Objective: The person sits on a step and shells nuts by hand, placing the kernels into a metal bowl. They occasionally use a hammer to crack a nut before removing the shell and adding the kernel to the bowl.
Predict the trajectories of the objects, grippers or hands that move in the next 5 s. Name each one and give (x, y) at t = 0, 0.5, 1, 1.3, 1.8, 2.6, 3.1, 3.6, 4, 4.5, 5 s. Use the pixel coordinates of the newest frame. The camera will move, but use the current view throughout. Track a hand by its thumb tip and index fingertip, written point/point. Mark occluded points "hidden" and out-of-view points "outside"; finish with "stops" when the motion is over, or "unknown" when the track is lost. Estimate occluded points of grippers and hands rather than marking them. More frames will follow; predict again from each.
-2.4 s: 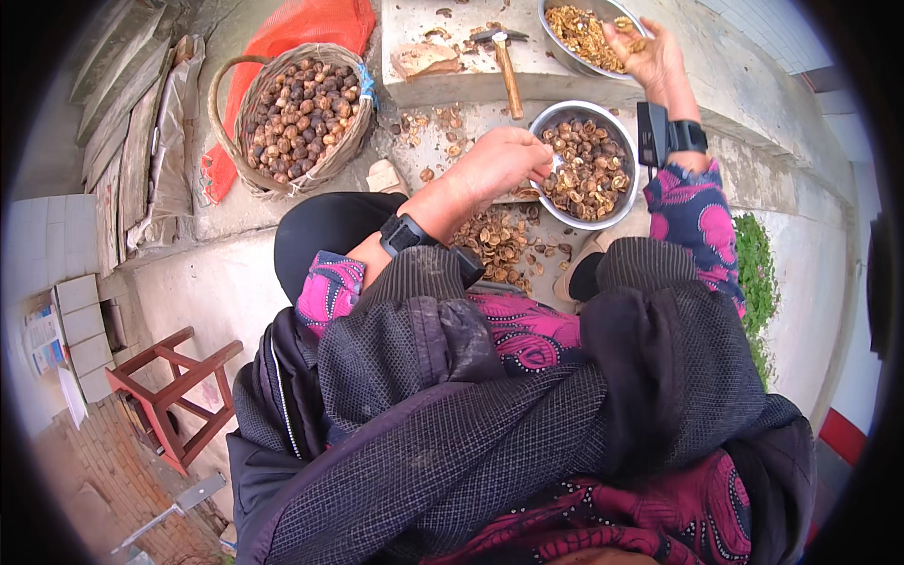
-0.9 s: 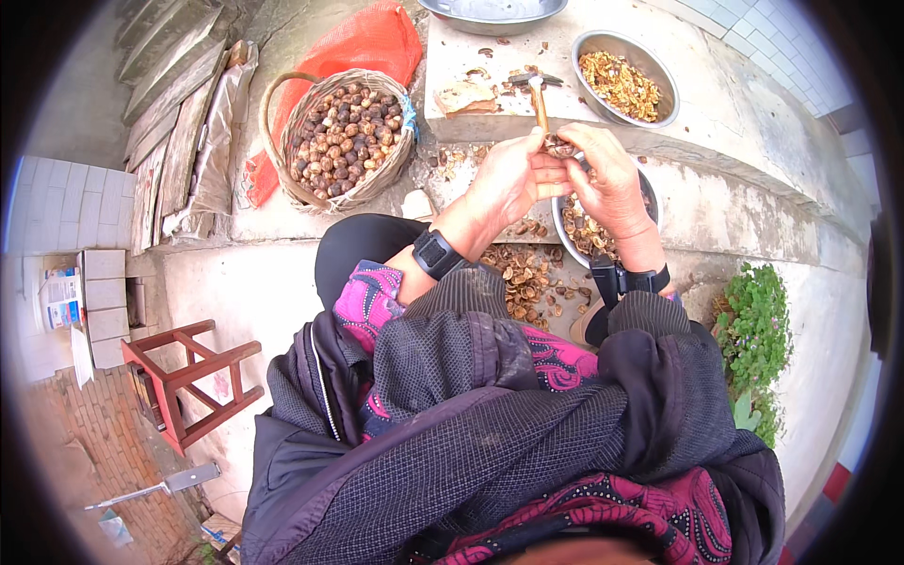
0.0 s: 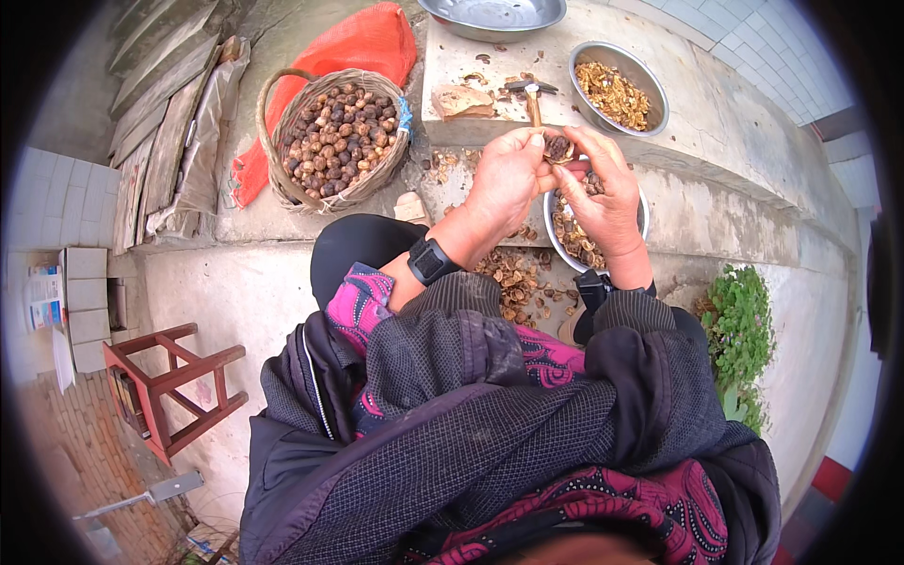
dark cracked walnut: (558, 147) (561, 144) (558, 139) (571, 133) (561, 149) (565, 158) (557, 159) (552, 156) (548, 158) (541, 157) (536, 151)
left hand: (539, 133)/(566, 135) (538, 130)/(561, 126) (529, 124)/(552, 118) (526, 119)/(545, 108) (547, 131)/(566, 133) (550, 137)/(562, 148) (544, 126)/(561, 144) (537, 126)/(554, 140) (546, 122)/(557, 143) (535, 120)/(554, 140) (526, 118)/(540, 131)
right hand: (563, 170)/(571, 130) (561, 164)/(573, 127) (555, 160)/(574, 125) (563, 156)/(584, 117) (565, 166)/(574, 128) (580, 153)/(567, 139) (570, 151)/(564, 139) (565, 148)/(556, 138) (567, 147)/(561, 133) (596, 145)/(580, 142) (548, 169)/(554, 148)

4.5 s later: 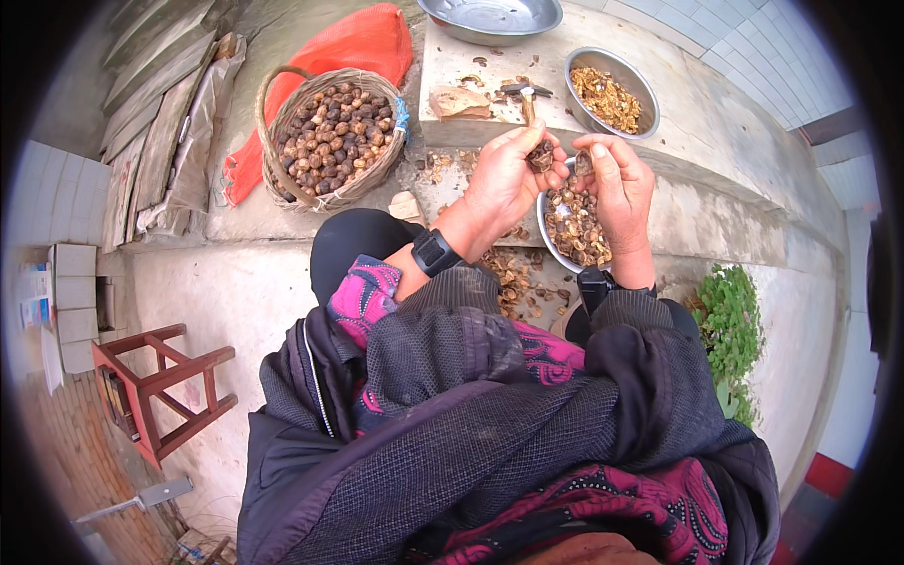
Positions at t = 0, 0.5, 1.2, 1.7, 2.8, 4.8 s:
dark cracked walnut: (541, 154) (536, 148) (549, 149) (551, 151) hidden (526, 171)
left hand: (536, 119)/(553, 138) (526, 117)/(540, 130) (541, 127)/(550, 131) (544, 127)/(550, 136) (567, 150)/(577, 163) (528, 138)/(543, 155)
right hand: (595, 143)/(579, 140) (548, 166)/(554, 145) (579, 160)/(572, 146) (559, 163)/(560, 128) (570, 168)/(571, 142) (609, 146)/(586, 149)

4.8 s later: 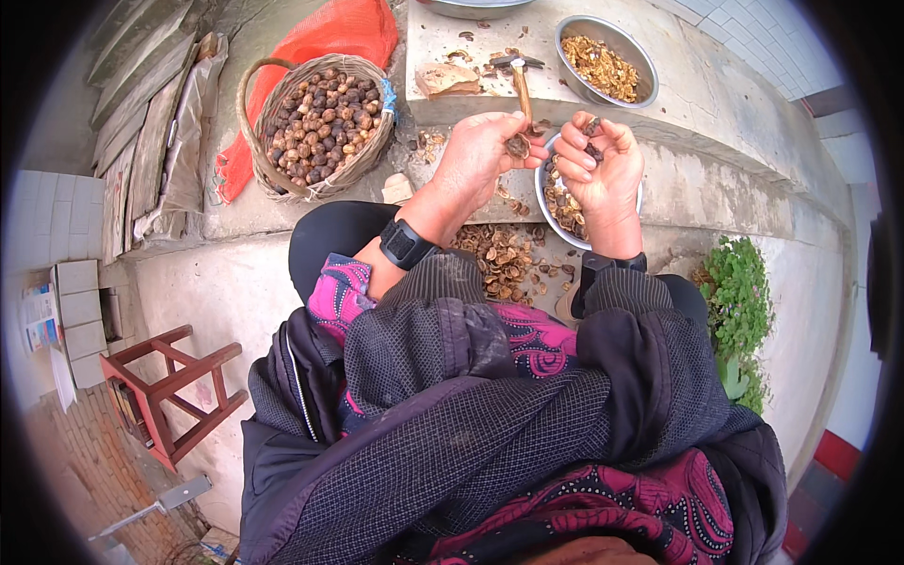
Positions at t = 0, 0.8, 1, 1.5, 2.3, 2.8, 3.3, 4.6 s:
light brown cracked walnut: hidden hidden hidden hidden (551, 139) (538, 128) (537, 125) (506, 120)
left hand: (517, 111)/(535, 128) (555, 192)/(543, 195) (554, 187)/(544, 196) (551, 182)/(543, 196) (540, 125)/(549, 118) (520, 119)/(528, 114) (523, 116)/(531, 111) (483, 102)/(508, 105)
right hand: (605, 115)/(580, 119) (602, 173)/(599, 174) (564, 181)/(568, 170) (560, 181)/(562, 167) (559, 145)/(546, 122) (552, 133)/(537, 120) (555, 126)/(544, 119) (520, 142)/(518, 119)

